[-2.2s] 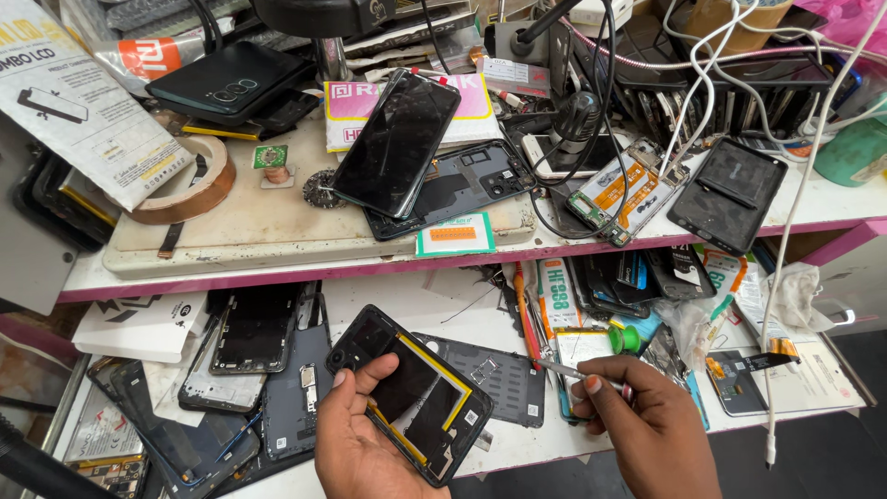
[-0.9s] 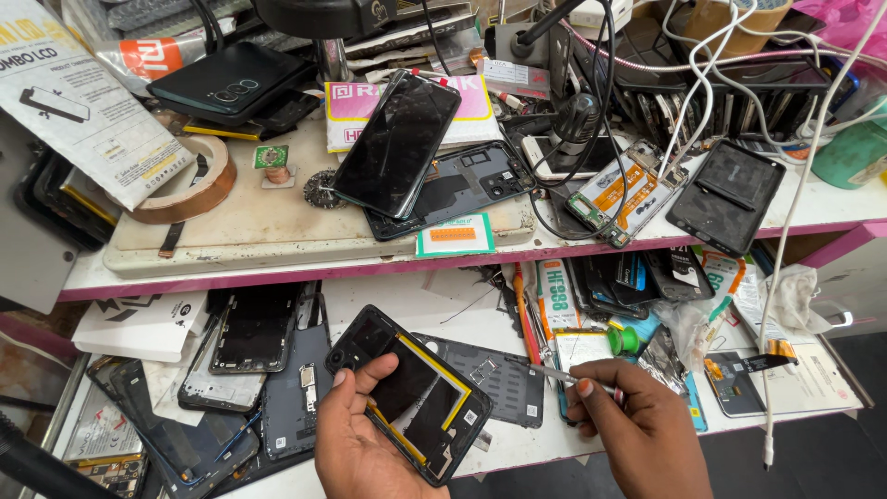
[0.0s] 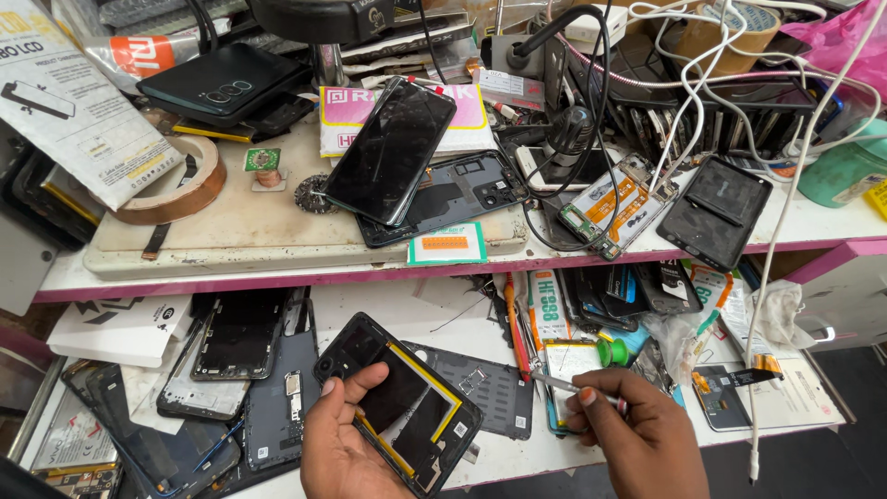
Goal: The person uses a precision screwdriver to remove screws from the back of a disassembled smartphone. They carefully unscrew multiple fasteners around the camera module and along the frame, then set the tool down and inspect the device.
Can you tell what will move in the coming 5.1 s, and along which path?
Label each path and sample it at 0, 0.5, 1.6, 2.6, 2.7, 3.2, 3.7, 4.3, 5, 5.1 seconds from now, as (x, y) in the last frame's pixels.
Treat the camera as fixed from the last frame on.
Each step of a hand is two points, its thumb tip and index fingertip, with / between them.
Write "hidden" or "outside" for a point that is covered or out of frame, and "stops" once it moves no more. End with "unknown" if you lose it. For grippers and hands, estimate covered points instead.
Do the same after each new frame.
opened smartphone with yellow-edged battery: (398, 403) (401, 402) (466, 416) (433, 413) (433, 414) (451, 414) (453, 414) (477, 420) (485, 430) (484, 431)
silver precision screwdriver with red cap: (571, 388) (560, 390) (569, 405) (565, 397) (564, 395) (572, 403) (557, 409) (567, 405) (625, 415) (625, 413)
left hand: (329, 376)/(380, 371) (332, 374)/(385, 368) (485, 400)/(483, 379) (440, 381)/(450, 380) (439, 381)/(449, 380) (457, 386)/(467, 381) (460, 390)/(470, 387) (497, 424)/(497, 418) (511, 437)/(513, 433) (510, 438)/(512, 433)
right hand: (584, 386)/(575, 387) (581, 392)/(573, 388) (597, 407)/(584, 396) (575, 396)/(568, 395) (576, 394)/(568, 391) (602, 410)/(593, 396) (587, 415)/(581, 404) (587, 423)/(582, 407) (624, 422)/(700, 377) (623, 416)/(698, 369)

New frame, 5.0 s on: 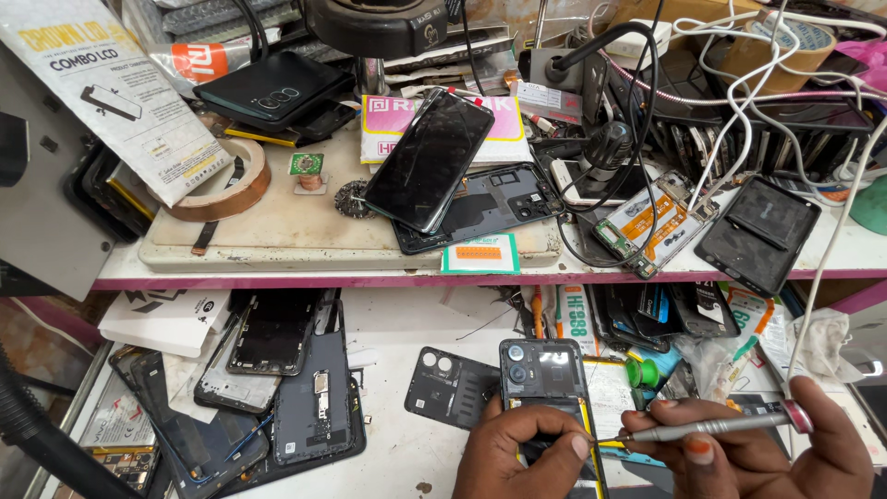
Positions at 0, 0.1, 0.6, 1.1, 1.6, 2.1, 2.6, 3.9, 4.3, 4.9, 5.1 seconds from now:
opened smartphone with yellow-edged battery: (550, 435) (549, 436) (551, 436) (540, 433) (499, 414) (493, 416) (486, 409) (500, 412) (555, 426) stops
silver precision screwdriver with red cap: (704, 428) (703, 426) (694, 426) (692, 432) (652, 453) (639, 478) (624, 462) (636, 447) (710, 430) (702, 432) (703, 432)
left hand: (579, 444)/(580, 440) (576, 445)/(578, 440) (577, 456)/(581, 447) (560, 434)/(564, 429) (509, 396)/(508, 392) (503, 397)/(501, 395) (498, 385)/(499, 387) (518, 394)/(518, 385) (582, 436)/(584, 425) stops
right hand: (704, 436)/(791, 393) (700, 429)/(787, 384) (652, 437)/(769, 370) (653, 449)/(757, 379) (709, 392)/(614, 445) (651, 439)/(617, 466) (606, 464)/(641, 428) (604, 453)/(670, 369) (684, 416)/(820, 387) (673, 415)/(787, 385) (675, 417)/(787, 388)

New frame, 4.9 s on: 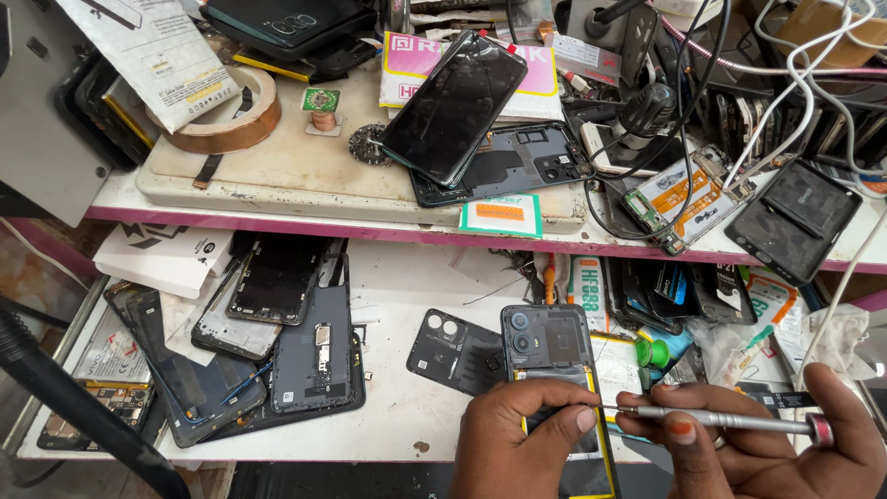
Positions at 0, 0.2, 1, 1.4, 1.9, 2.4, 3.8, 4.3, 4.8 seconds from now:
opened smartphone with yellow-edged battery: (557, 405) (557, 405) (603, 439) (607, 443) (595, 431) (593, 427) (582, 436) (585, 446) (572, 433)
silver precision screwdriver with red cap: (714, 419) (714, 419) (761, 403) (754, 402) (779, 403) (768, 399) (720, 391) (710, 400) (773, 412)
left hand: (588, 419)/(589, 403) (588, 419)/(590, 402) (640, 481)/(634, 468) (642, 484)/(636, 470) (630, 468)/(627, 457) (628, 466)/(624, 453) (612, 475)/(613, 460) (619, 486)/(612, 471) (607, 452)/(604, 439)
right hand: (685, 400)/(807, 374) (687, 402)/(806, 377) (735, 391)/(717, 387) (725, 393)/(730, 390) (751, 388)/(737, 385) (731, 385)/(726, 379) (715, 381)/(762, 379) (696, 400)/(755, 364) (715, 403)/(838, 364)

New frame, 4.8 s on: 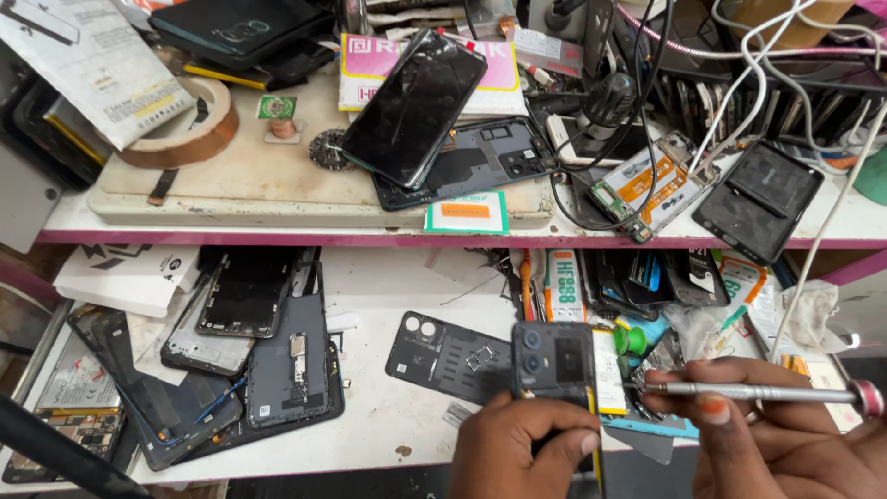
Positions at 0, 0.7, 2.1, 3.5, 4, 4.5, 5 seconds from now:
opened smartphone with yellow-edged battery: (559, 423) (554, 409) (588, 440) (574, 449) (576, 445) (565, 435) (544, 404)
silver precision screwdriver with red cap: (753, 394) (695, 392) (668, 402) (644, 391) (643, 393) (669, 388) (699, 399)
left hand: (593, 441)/(590, 428) (587, 428)/(587, 411) (612, 486)/(614, 469) (602, 492)/(599, 476) (605, 489)/(601, 474) (598, 463)/(597, 444) (575, 423)/(572, 392)
right hand: (696, 387)/(814, 344) (663, 389)/(775, 340) (643, 404)/(729, 358) (639, 396)/(667, 374) (616, 393)/(659, 365) (644, 388)/(731, 334) (689, 381)/(781, 350)

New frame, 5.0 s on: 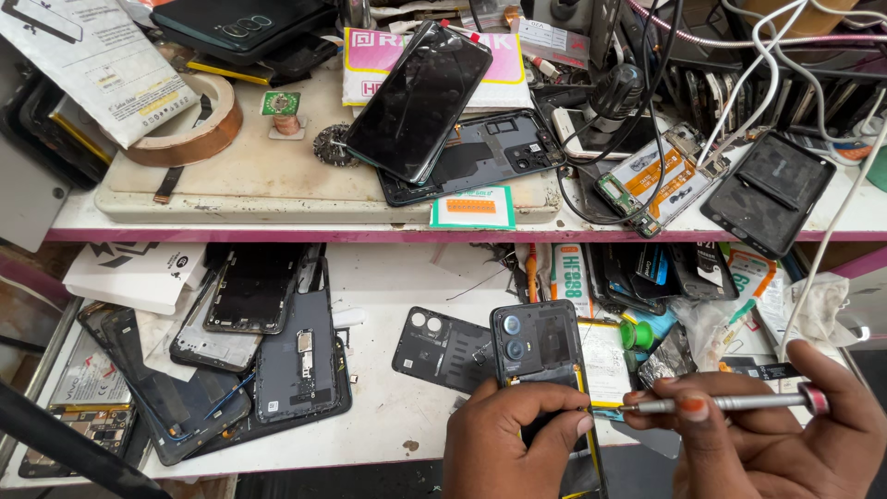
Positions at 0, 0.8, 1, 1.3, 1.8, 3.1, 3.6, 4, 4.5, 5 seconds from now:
opened smartphone with yellow-edged battery: (549, 403) (551, 405) (550, 406) (549, 405) (548, 404) (500, 383) (490, 376) (486, 379) (483, 382) (502, 389)
silver precision screwdriver with red cap: (710, 403) (705, 402) (703, 402) (705, 403) (703, 399) (665, 435) (634, 423) (628, 418) (614, 421) (650, 418)
left hand: (581, 424)/(578, 392) (588, 423)/(585, 402) (583, 419)/(583, 397) (580, 419)/(580, 394) (577, 416)/(578, 396) (515, 354)/(516, 352) (512, 356)/(507, 351) (505, 358)/(502, 355) (499, 359)/(496, 354) (521, 379)/(523, 368)
right hand: (700, 384)/(798, 355) (692, 386)/(791, 356) (683, 383)/(784, 352) (690, 386)/(793, 358) (689, 380)/(787, 351) (633, 430)/(716, 375) (616, 425)/(641, 392) (612, 420)/(636, 389) (583, 421)/(623, 388) (617, 416)/(677, 364)

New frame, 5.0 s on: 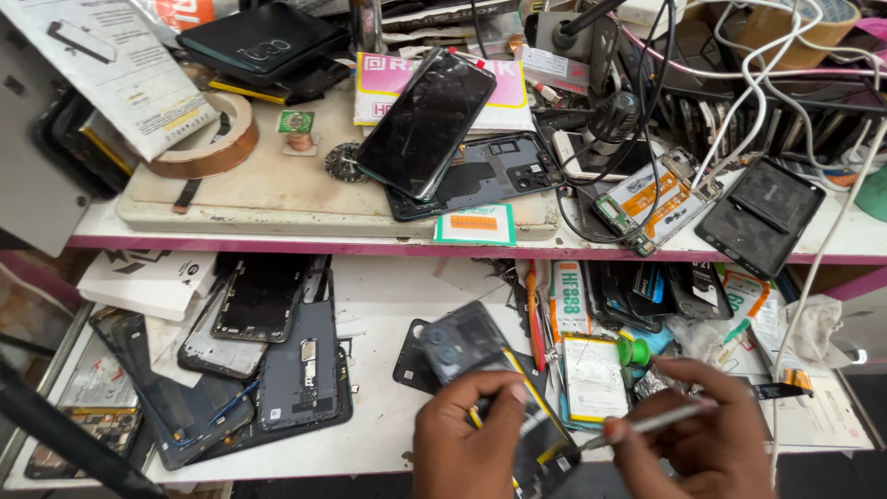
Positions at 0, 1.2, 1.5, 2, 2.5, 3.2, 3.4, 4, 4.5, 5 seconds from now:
opened smartphone with yellow-edged battery: (499, 398) (555, 411) (558, 410) (554, 409) (551, 409) (511, 378) (511, 374) (482, 376) (479, 377) (473, 377)
silver precision screwdriver with red cap: (644, 426) (702, 426) (697, 427) (691, 424) (680, 420) (670, 456) (653, 447) (609, 433) (609, 430) (597, 431)
left hand: (518, 387)/(520, 377) (596, 433)/(587, 425) (600, 433)/(587, 427) (596, 431)/(585, 422) (599, 434)/(581, 411) (509, 356)/(513, 337) (510, 365)/(515, 335) (495, 357)/(484, 340) (497, 364)/(482, 341) (488, 364)/(475, 340)
right hand: (613, 424)/(670, 371) (704, 412)/(765, 385) (703, 407)/(757, 388) (700, 405)/(748, 386) (679, 417)/(760, 372) (653, 450)/(716, 387) (627, 443)/(681, 383) (599, 435)/(630, 409) (597, 438)/(623, 416) (582, 435)/(609, 413)

